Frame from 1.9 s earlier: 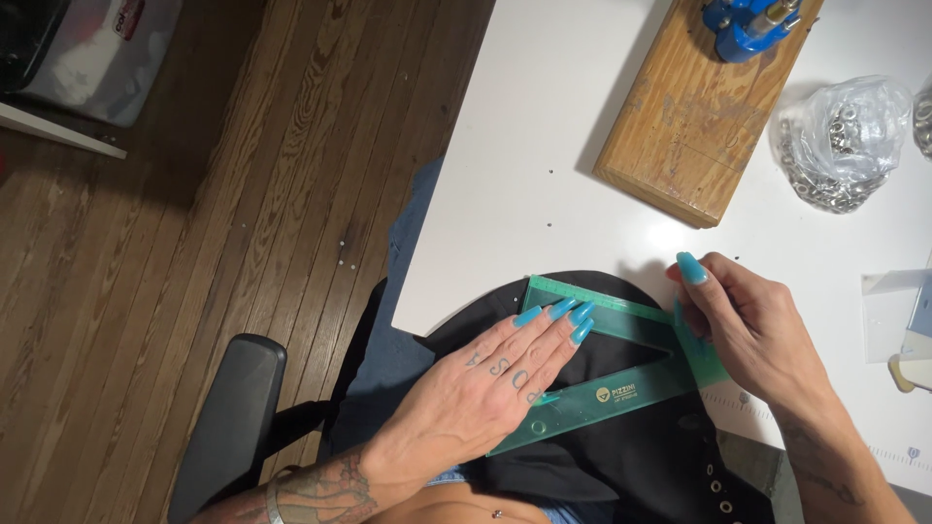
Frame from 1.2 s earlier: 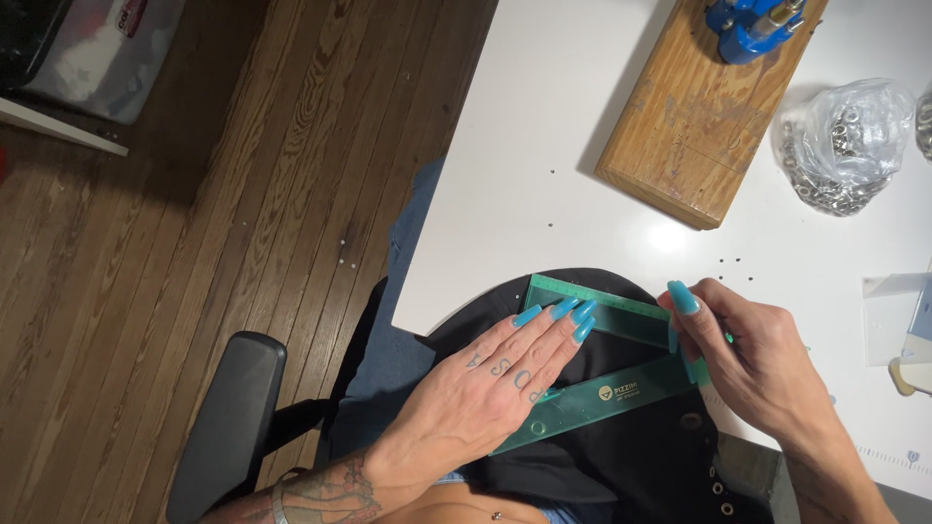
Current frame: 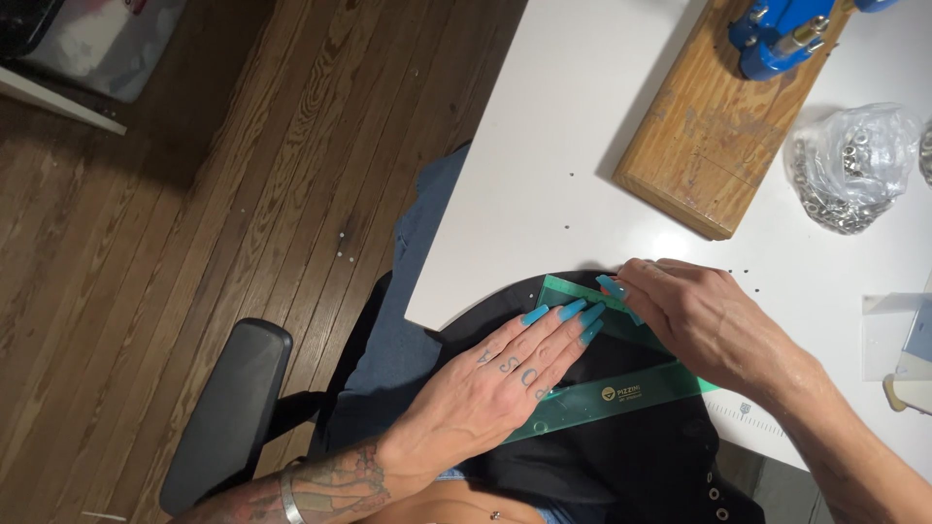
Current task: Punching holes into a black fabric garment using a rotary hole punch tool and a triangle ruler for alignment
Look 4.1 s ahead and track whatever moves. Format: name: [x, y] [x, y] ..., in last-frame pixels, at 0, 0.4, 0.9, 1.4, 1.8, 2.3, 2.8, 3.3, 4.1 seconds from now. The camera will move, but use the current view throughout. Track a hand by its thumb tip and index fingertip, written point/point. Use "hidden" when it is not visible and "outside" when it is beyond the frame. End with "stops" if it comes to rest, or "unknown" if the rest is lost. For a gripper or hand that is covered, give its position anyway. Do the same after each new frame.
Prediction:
green triangle ruler: [619, 384] [606, 390] [616, 402] [623, 398] [627, 396] [548, 407] [631, 363] [612, 364] [602, 371]
red tailor's chalk: [612, 278] [622, 281] [638, 285] [704, 318] [754, 315] [693, 352] [703, 338] [711, 354] [705, 353]
left hand: [543, 375]/[584, 335] [534, 379]/[576, 337] [534, 389]/[577, 349] [547, 391]/[584, 349] [562, 416]/[590, 358] [479, 429]/[487, 391] [572, 397]/[585, 347] [539, 388]/[566, 346] [529, 390]/[554, 352]
right hand: [621, 293]/[621, 289] [643, 281]/[610, 298] [643, 291]/[663, 319] [725, 324]/[697, 333] [778, 318]/[750, 321] [716, 358]/[687, 356] [724, 342]/[698, 337] [731, 359]/[703, 359] [728, 360]/[699, 356]

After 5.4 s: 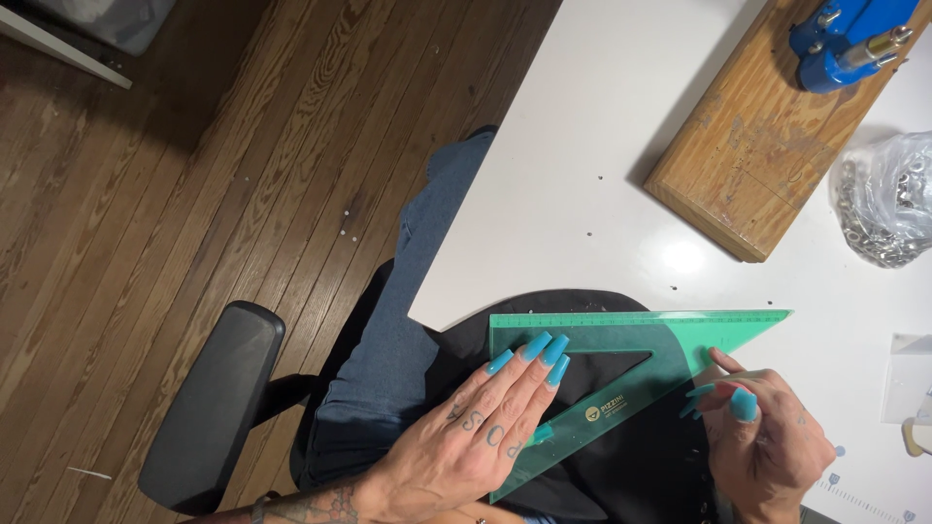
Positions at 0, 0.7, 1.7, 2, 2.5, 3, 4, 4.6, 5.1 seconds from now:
green triangle ruler: [601, 402] [598, 398] [600, 399] [594, 405] [589, 413] [584, 418] [584, 426] stops
red tailor's chalk: [725, 392] [719, 384] [721, 382] [720, 370] [588, 302] [584, 304] hidden [568, 300] [562, 299]
left hand: [528, 417]/[553, 381] [523, 411]/[551, 372] [520, 422]/[554, 378] [514, 429]/[551, 379] [511, 430]/[545, 382] [509, 435]/[541, 383] stops
right hand: [751, 402]/[719, 392] [743, 395]/[714, 390] [744, 393]/[714, 390] [743, 379]/[712, 393] [603, 321]/[601, 311] [641, 320]/[599, 313] [596, 325]/[589, 302] [598, 314]/[566, 308] [583, 311]/[582, 320]

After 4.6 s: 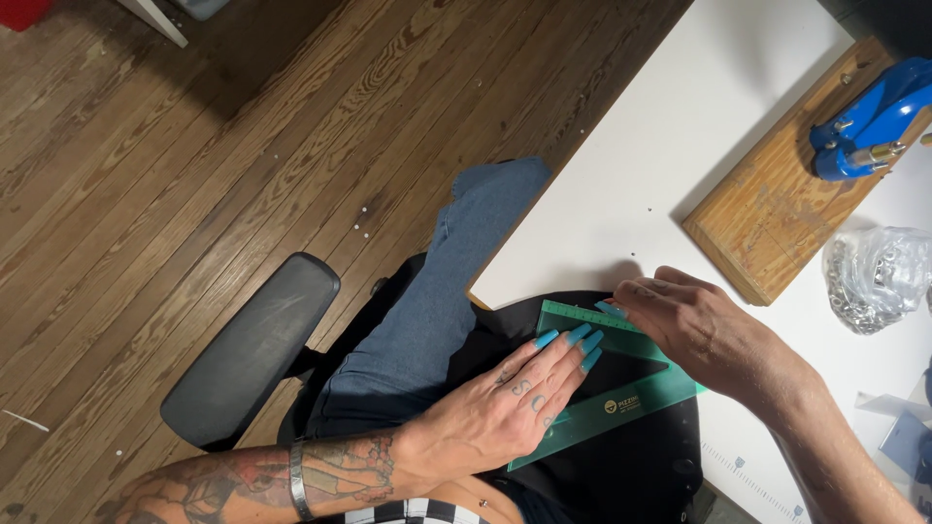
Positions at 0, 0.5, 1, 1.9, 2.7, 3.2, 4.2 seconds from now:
red tailor's chalk: [612, 301] [611, 297] [622, 302] [599, 296] [592, 293] [583, 302] [574, 301]
right hand: [636, 316]/[608, 308] [627, 310]/[626, 317] [635, 308]/[626, 297] [606, 312]/[613, 314] [592, 307]/[594, 298] [595, 304]/[614, 315] [580, 314]/[590, 318]

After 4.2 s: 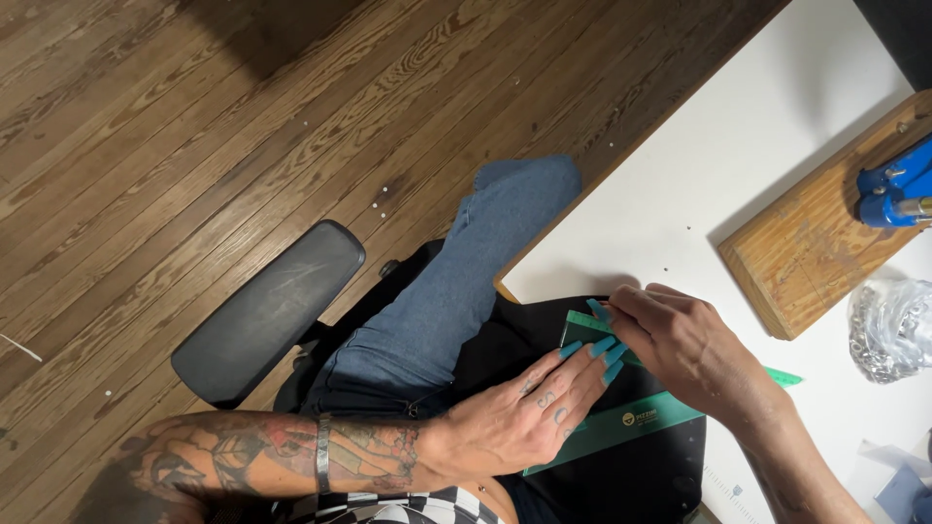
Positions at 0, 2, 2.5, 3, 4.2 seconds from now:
green triangle ruler: [639, 412] [855, 521] stops
red tailor's chalk: [606, 306] hidden [796, 508] [759, 444] outside
left hand: [574, 412]/[607, 373] [666, 264]/[687, 225] [602, 254]/[631, 237] [587, 249]/[619, 232] [664, 431]/[718, 424]

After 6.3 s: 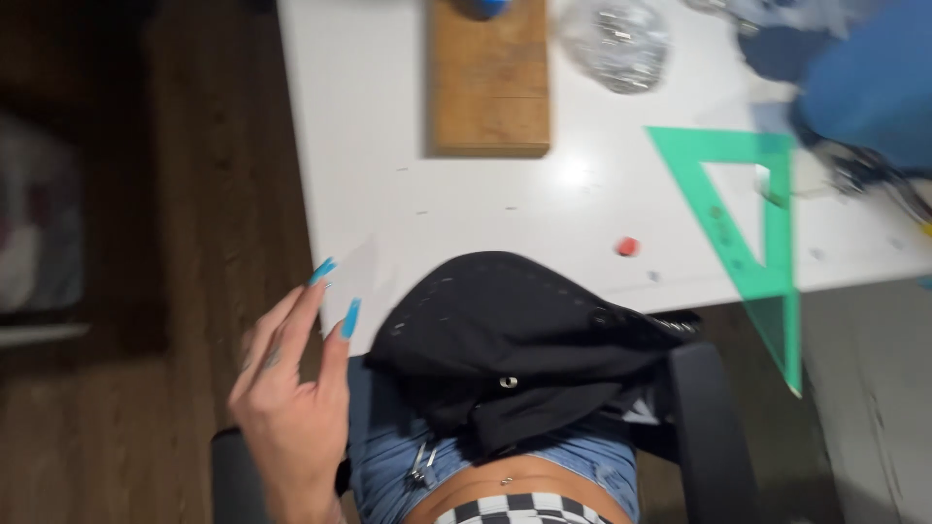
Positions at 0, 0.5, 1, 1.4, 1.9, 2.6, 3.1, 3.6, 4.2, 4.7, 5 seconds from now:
black fabric garment: [510, 349] [510, 349] [510, 349] [510, 349] [510, 349] [510, 349] [510, 349] [510, 349] [502, 360] [490, 354] [488, 355]
yellow-handled rotary hole punch: [874, 178] [801, 307] [744, 409] [579, 454] [604, 435] [628, 416] [569, 446] [584, 463] [627, 302] [607, 296] [606, 298]
left hand: [330, 325]/[317, 287] [286, 361]/[258, 320] outside/[549, 358] [559, 461]/[534, 349] outside/[635, 522] [501, 382]/[503, 337] [593, 451]/[597, 409] [585, 442]/[601, 411] [471, 283]/[537, 260] [527, 272]/[532, 272] [524, 267]/[530, 274]

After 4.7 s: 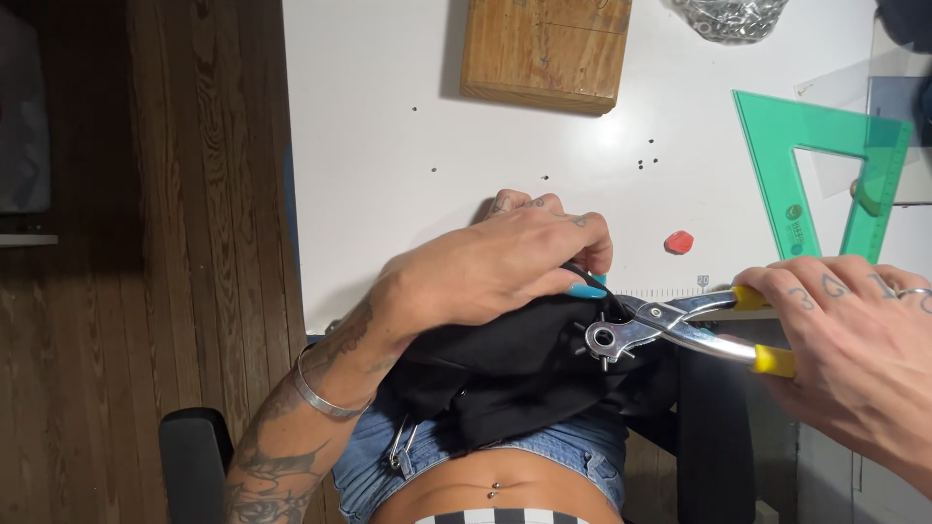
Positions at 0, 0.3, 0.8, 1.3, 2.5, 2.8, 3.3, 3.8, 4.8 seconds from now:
black fabric garment: [517, 364] [513, 367] [514, 362] [515, 364] [477, 369] [480, 367] [482, 364] [474, 377] [490, 375]
yellow-handled rotary hole punch: [681, 323] [680, 322] [674, 322] [682, 333] [714, 296] [688, 297] [677, 296] [717, 312] [271, 426]
left hand: [582, 276]/[588, 278] [579, 270]/[586, 279] [581, 272]/[592, 276] [573, 272]/[565, 275] [495, 263]/[480, 258] [495, 261]/[483, 256] [496, 259]/[481, 253] [190, 329]/[209, 348] [412, 412]/[401, 419]
right hand: [753, 363]/[752, 283] [756, 358]/[747, 289] [728, 344]/[748, 298] [745, 349]/[758, 317] [766, 331]/[759, 246] [737, 330]/[735, 243] [735, 321]/[734, 252] [770, 340]/[754, 282] [388, 401]/[329, 350]

